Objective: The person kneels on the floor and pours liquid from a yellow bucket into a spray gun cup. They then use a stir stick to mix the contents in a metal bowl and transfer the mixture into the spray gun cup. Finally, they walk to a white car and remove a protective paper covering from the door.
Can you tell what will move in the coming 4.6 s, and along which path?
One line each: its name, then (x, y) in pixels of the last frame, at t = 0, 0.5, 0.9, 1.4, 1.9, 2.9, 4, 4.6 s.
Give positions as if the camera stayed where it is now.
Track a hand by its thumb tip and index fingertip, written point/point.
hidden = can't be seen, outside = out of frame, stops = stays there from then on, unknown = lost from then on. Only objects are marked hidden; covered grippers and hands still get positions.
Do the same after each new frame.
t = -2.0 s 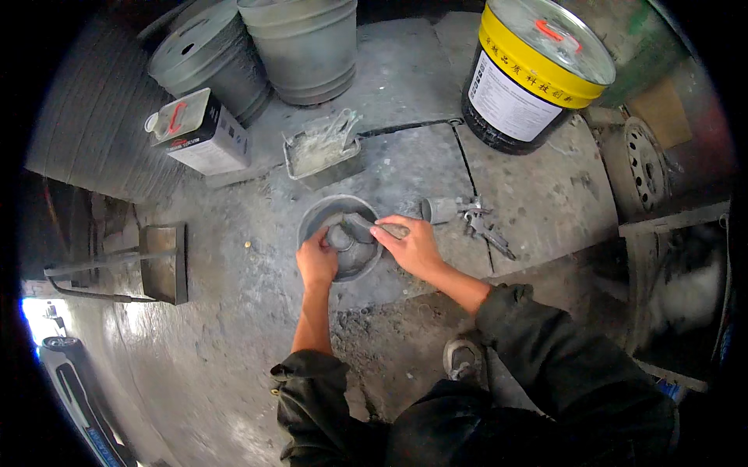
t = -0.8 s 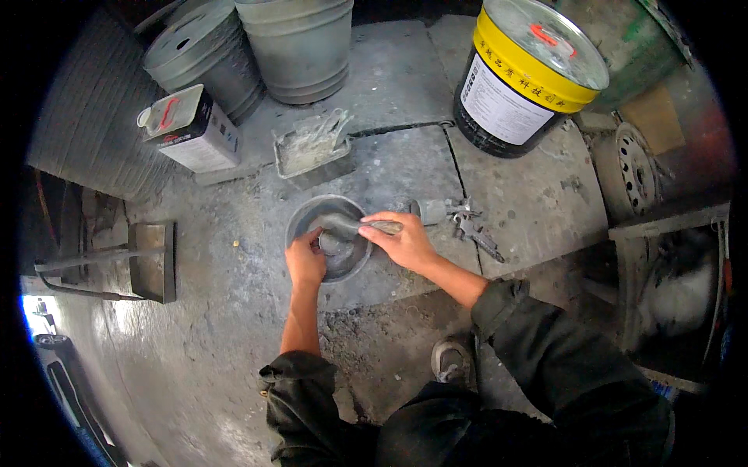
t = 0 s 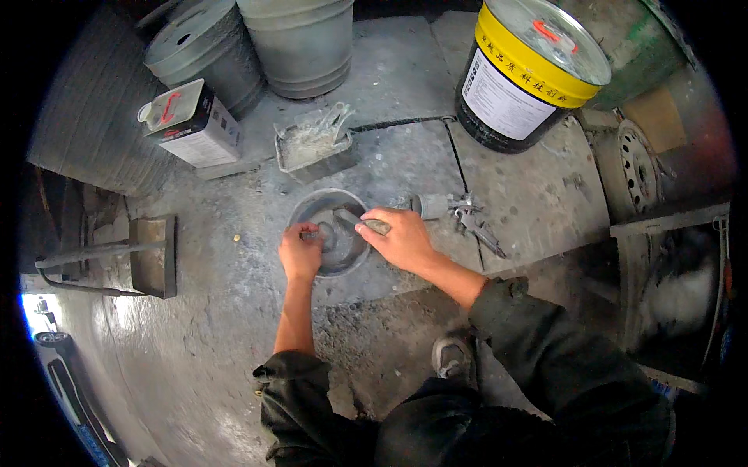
flat paint brush: (360, 222) (356, 232) (357, 228) (347, 247) (363, 229) (338, 254) (353, 245) (353, 245)
metal spray gun with cup: (459, 210) (459, 210) (459, 210) (459, 210) (459, 210) (459, 210) (467, 196) (381, 213)
small round gray cup lid: (324, 236) (322, 236) (326, 240) (330, 239) (332, 238) (283, 288) (286, 296) (286, 296)
left hand: (314, 242)/(312, 230) (314, 248)/(308, 232) (316, 248)/(312, 232) (315, 247)/(312, 230) (316, 246)/(316, 232) (268, 295)/(266, 280) (239, 296)/(206, 275) (322, 289)/(302, 261)
right hand: (360, 226)/(367, 222) (358, 231)/(363, 232) (359, 227)/(368, 224) (350, 244)/(358, 237) (361, 231)/(368, 229) (354, 253)/(347, 242) (467, 221)/(479, 192) (377, 223)/(391, 206)

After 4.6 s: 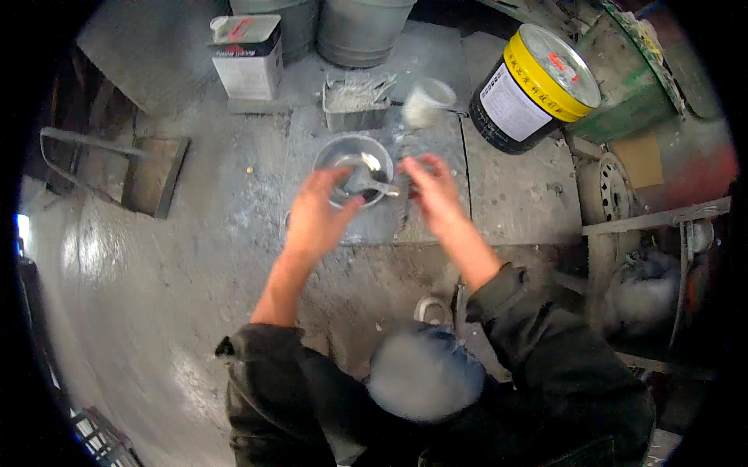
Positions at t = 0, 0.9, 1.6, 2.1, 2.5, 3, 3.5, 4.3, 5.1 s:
flat paint brush: (374, 184) (349, 178) (373, 152) (364, 176) (365, 156) (367, 137) (373, 161) (364, 184) (380, 165)
metal spray gun with cup: (414, 152) (297, 196) (320, 204) (308, 197) (298, 190) (306, 195) (300, 213) (304, 211) (304, 187)
left hand: (351, 202)/(340, 174) (280, 202)/(272, 214) (306, 207)/(291, 215) (298, 204)/(282, 212) (279, 210)/(279, 209) (288, 209)/(281, 211) (289, 215)/(275, 221) (283, 215)/(274, 236) (297, 216)/(288, 228)
right hand: (407, 161)/(414, 158) (348, 187)/(355, 176) (383, 135)/(387, 147) (365, 180)/(374, 170) (362, 147)/(372, 156) (364, 132)/(375, 144) (374, 158)/(380, 165) (367, 184)/(375, 181) (382, 160)/(385, 167)

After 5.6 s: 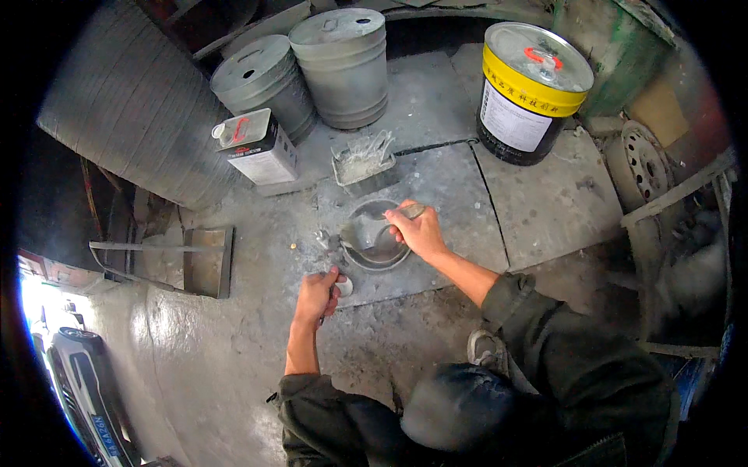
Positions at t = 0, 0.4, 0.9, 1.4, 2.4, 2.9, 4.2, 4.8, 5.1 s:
flat paint brush: (385, 222) (404, 228) (407, 212) (399, 232) (392, 242) (383, 223) (390, 221) (392, 239) (376, 225)
metal spray gun with cup: (331, 249) (322, 247) (327, 245) (325, 239) (325, 244) (336, 250) (336, 246) (342, 256) (348, 257)
left hand: (335, 267)/(343, 282) (325, 264)/(338, 279) (328, 267)/(335, 283) (324, 278)/(314, 278) (326, 277)/(319, 279) (339, 281)/(323, 273) (330, 280)/(317, 265) (327, 288)/(319, 273) (332, 288)/(325, 271)
right hand: (389, 211)/(395, 221) (401, 232)/(410, 231) (405, 204)/(412, 214) (399, 224)/(401, 223) (393, 237)/(397, 235) (383, 210)/(386, 220) (384, 218)/(382, 220) (392, 239)/(394, 235) (383, 228)/(381, 225)

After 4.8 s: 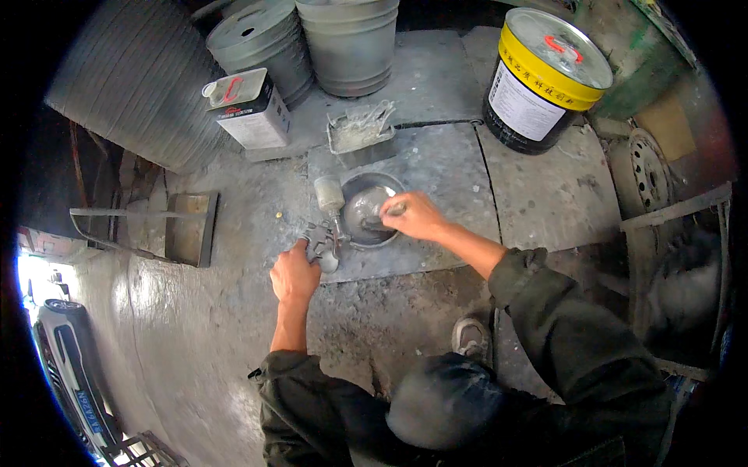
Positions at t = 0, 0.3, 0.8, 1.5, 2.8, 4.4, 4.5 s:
flat paint brush: (382, 216) (367, 200) (384, 200) (375, 175) (382, 215) (375, 192) (376, 200)
metal spray gun with cup: (327, 231) (333, 232) (319, 238) (329, 227) (297, 220) (317, 218) (315, 218)
left hand: (309, 264)/(302, 247) (314, 264)/(308, 245) (317, 268)/(309, 261) (326, 264)/(325, 265) (312, 252)/(319, 259) (321, 242)/(322, 255) (320, 241)/(320, 253)
right hand: (382, 216)/(384, 212) (374, 203)/(371, 201) (387, 200)/(387, 198) (377, 166)/(377, 174) (383, 209)/(385, 205) (380, 179)/(378, 189) (378, 185)/(378, 194)

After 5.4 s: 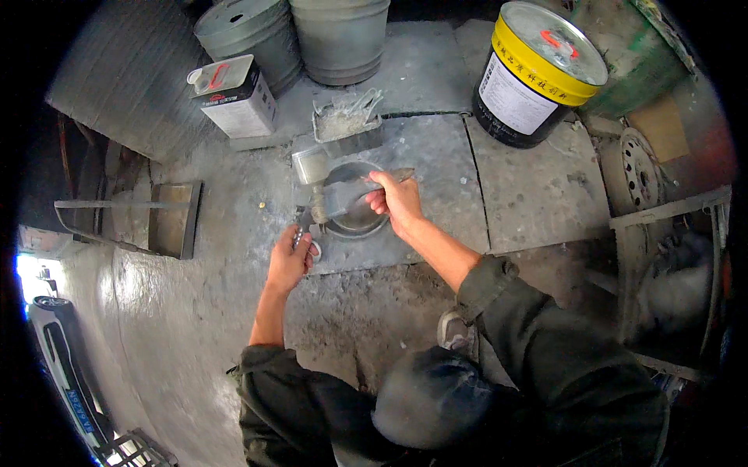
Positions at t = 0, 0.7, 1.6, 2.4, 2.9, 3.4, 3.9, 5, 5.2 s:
flat paint brush: (362, 187) (374, 198) (373, 178) (366, 179) (364, 206) (367, 179) (369, 196) (348, 168) (347, 162)
metal spray gun with cup: (312, 210) (315, 229) (317, 244) (314, 240) (283, 214) (300, 223) (289, 223) (320, 236) (313, 237)
left hand: (305, 237)/(304, 240) (291, 254)/(295, 239) (295, 248)/(298, 243) (287, 252)/(292, 239) (282, 236)/(280, 237) (288, 241)/(291, 249) (279, 238)/(290, 250) (301, 245)/(292, 248) (297, 247)/(291, 253)
right hand: (372, 174)/(367, 184) (362, 202)/(368, 194) (366, 171)/(383, 182) (358, 173)/(374, 179) (358, 200)/(366, 198) (372, 163)/(373, 176) (370, 185)/(373, 194) (342, 165)/(350, 167) (351, 146)/(358, 156)

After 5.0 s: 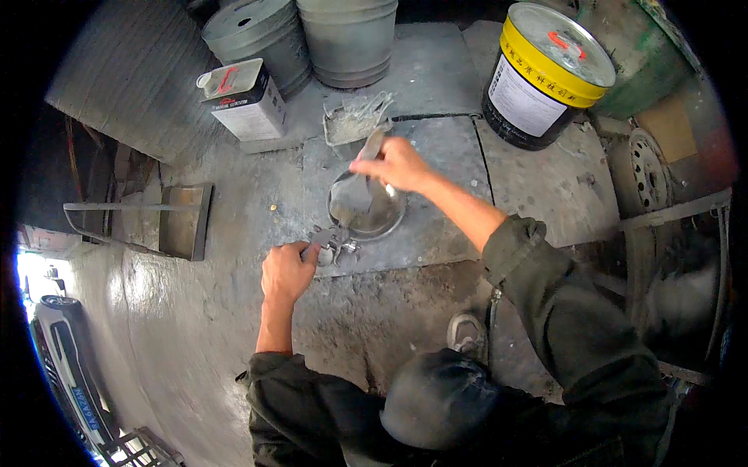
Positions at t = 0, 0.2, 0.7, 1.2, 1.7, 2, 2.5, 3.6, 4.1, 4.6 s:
flat paint brush: (361, 170) (360, 165) (395, 178) (370, 220) (379, 170) (375, 167) (388, 190) (375, 214) (385, 210) (375, 190)
metal spray gun with cup: (333, 238) (326, 239) (313, 223) (310, 226) (316, 222) (319, 219) (304, 229) (317, 248) (297, 239) (310, 239)
left hand: (314, 246)/(305, 250) (310, 249)/(304, 255) (299, 241)/(312, 257) (306, 243)/(311, 249) (322, 254)/(310, 244) (319, 258)/(306, 243) (292, 262)/(285, 257) (300, 268)/(290, 258) (283, 263)/(272, 258) (294, 263)/(284, 256)
right hand: (356, 168)/(364, 170) (364, 149)/(372, 159) (389, 168)/(400, 182) (369, 229)/(374, 219) (377, 162)/(381, 174) (379, 148)/(389, 167) (385, 189)/(395, 193) (395, 226)/(387, 226) (385, 214)/(385, 206) (380, 195)/(377, 189)

